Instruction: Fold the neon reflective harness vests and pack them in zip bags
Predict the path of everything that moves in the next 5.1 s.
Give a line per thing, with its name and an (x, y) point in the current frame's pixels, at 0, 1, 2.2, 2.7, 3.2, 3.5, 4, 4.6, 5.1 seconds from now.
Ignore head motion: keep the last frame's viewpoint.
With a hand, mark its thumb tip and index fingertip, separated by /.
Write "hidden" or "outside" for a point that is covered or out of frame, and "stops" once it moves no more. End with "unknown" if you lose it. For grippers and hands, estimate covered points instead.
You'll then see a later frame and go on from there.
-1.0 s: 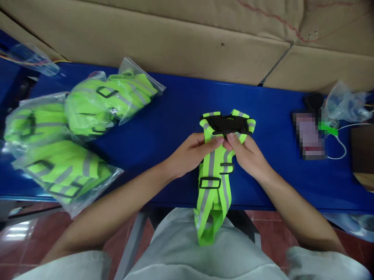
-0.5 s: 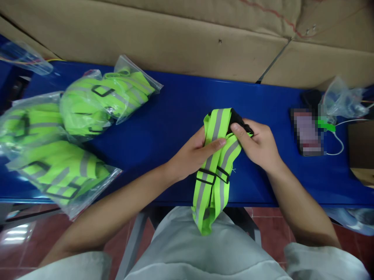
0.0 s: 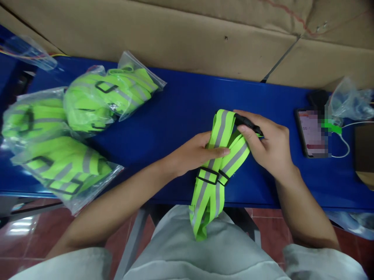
neon reflective harness vest: (219, 163) (225, 172) (219, 166) (221, 173) (213, 179) (217, 178) (215, 176) (215, 177) (225, 167)
left hand: (236, 151)/(232, 143) (243, 165)/(241, 158) (241, 172)/(241, 170) (244, 167)/(243, 164) (234, 161)/(233, 156) (238, 172)/(239, 168) (235, 169)/(230, 165) (233, 173)/(222, 169) (242, 180)/(249, 171)
right hand: (238, 131)/(232, 116) (242, 140)/(225, 122) (233, 146)/(234, 138) (237, 143)/(226, 130) (231, 162)/(220, 141) (234, 151)/(235, 144) (228, 154)/(227, 149) (220, 166)/(220, 152) (233, 144)/(229, 139)

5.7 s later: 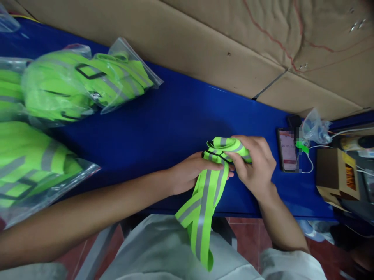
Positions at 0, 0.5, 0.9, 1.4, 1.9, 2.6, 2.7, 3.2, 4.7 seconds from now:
neon reflective harness vest: (214, 177) (211, 181) (203, 170) (209, 171) (207, 178) (219, 171) (218, 172) (211, 171) (223, 166)
left hand: (229, 170)/(231, 164) (229, 173)/(229, 164) (230, 149)/(231, 149) (234, 168)/(231, 161) (231, 170)/(230, 163) (229, 183)/(233, 183) (231, 182)/(234, 177) (227, 152)/(224, 149) (236, 182)/(236, 170)
right hand: (228, 153)/(229, 139) (223, 160)/(215, 152) (214, 166)/(205, 148) (223, 160)/(222, 141) (219, 164)/(222, 149) (222, 155)/(232, 145) (224, 157)/(228, 145) (220, 163)/(211, 139) (228, 158)/(232, 137)

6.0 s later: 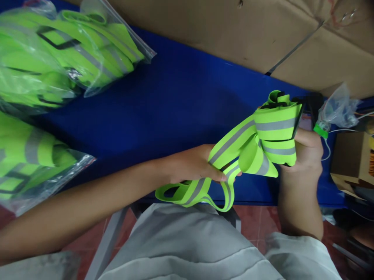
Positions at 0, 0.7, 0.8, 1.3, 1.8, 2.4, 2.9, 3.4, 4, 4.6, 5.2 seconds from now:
neon reflective harness vest: (257, 144) (249, 143) (249, 143) (239, 139) (214, 143) (214, 143) (231, 131) (236, 128) (215, 130) (258, 112) (222, 119)
left hand: (230, 184)/(239, 175) (231, 179)/(233, 171) (229, 182)/(235, 172) (226, 176)/(233, 167) (237, 168)/(236, 156) (243, 145)/(239, 139) (240, 153)/(239, 145) (236, 161)/(240, 149) (232, 160)/(233, 139) (246, 150)/(244, 126) (236, 130)/(224, 116)
right hand: (276, 123)/(262, 126) (275, 119)/(267, 119) (274, 120)/(266, 119) (242, 131)/(253, 108) (223, 144)/(214, 130) (230, 150)/(223, 122) (227, 143)/(238, 120) (229, 139)/(247, 116) (219, 156)/(225, 121) (269, 122)/(265, 104) (242, 134)/(227, 114)

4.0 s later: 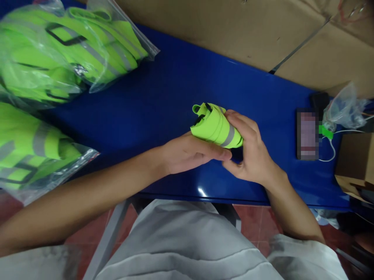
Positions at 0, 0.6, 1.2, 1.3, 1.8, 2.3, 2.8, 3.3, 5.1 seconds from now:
neon reflective harness vest: (216, 127) (260, 109) (223, 116) (224, 117) (226, 121) (236, 135) (232, 140) (221, 134) (222, 134)
clear plastic zip bag: (345, 107) (345, 107) (345, 107) (345, 107) (345, 105) outside (246, 94) (269, 98) (260, 97)
left hand: (232, 156)/(234, 136) (247, 147)/(246, 123) (237, 127)/(225, 114) (239, 127)/(228, 114) (240, 132)/(230, 114) (248, 155)/(238, 127) (248, 156)/(238, 135) (237, 142)/(224, 120) (237, 143)/(224, 118)
right hand: (220, 153)/(226, 118) (271, 120)/(267, 102) (243, 131)/(229, 111) (287, 119)/(261, 106) (355, 103)/(369, 102) outside (255, 123)/(249, 123) (251, 135)/(245, 132) unknown

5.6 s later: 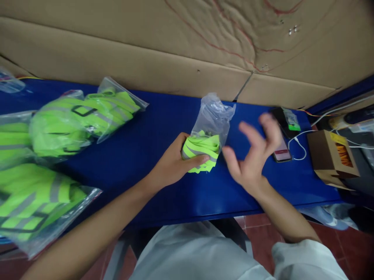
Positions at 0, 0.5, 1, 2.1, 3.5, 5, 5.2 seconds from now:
neon reflective harness vest: (202, 152) (202, 151) (202, 153) (200, 144) (204, 148) (210, 149) (209, 148)
clear plastic zip bag: (213, 120) (208, 123) (214, 128) (211, 107) (218, 121) (204, 128) (205, 126)
left hand: (212, 157)/(197, 145) (210, 156)/(196, 145) (210, 156)/(196, 142) (204, 148)/(190, 135) (201, 142)/(207, 144) (197, 143)/(195, 147) (193, 148)/(195, 149)
right hand: (220, 147)/(233, 123) (221, 146)/(218, 137) (219, 155)/(212, 144) (211, 155)/(218, 140) (209, 161)/(209, 150) (205, 161)/(213, 143) (204, 163)/(212, 145)

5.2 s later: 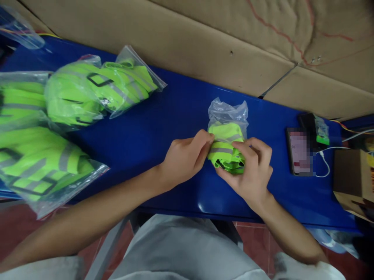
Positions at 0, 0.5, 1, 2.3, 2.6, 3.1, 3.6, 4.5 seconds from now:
neon reflective harness vest: (227, 147) (226, 142) (229, 150) (227, 135) (230, 139) (219, 134) (222, 145) (204, 170)
clear plastic zip bag: (228, 121) (222, 120) (220, 126) (219, 119) (224, 126) (217, 134) (223, 148) (205, 165)
left hand: (209, 143)/(211, 144) (208, 142)/(215, 143) (216, 153)/(219, 155) (217, 154)/(217, 149) (219, 159)/(224, 157) (218, 160)/(226, 157) (222, 177)/(245, 154) (214, 139)/(216, 139)
right hand: (218, 161)/(232, 144) (218, 162)/(231, 135) (231, 162)/(223, 152) (227, 165)/(239, 127) (220, 156)/(243, 138) (230, 153)/(240, 145) (246, 149)/(237, 148) (236, 146)/(238, 153)

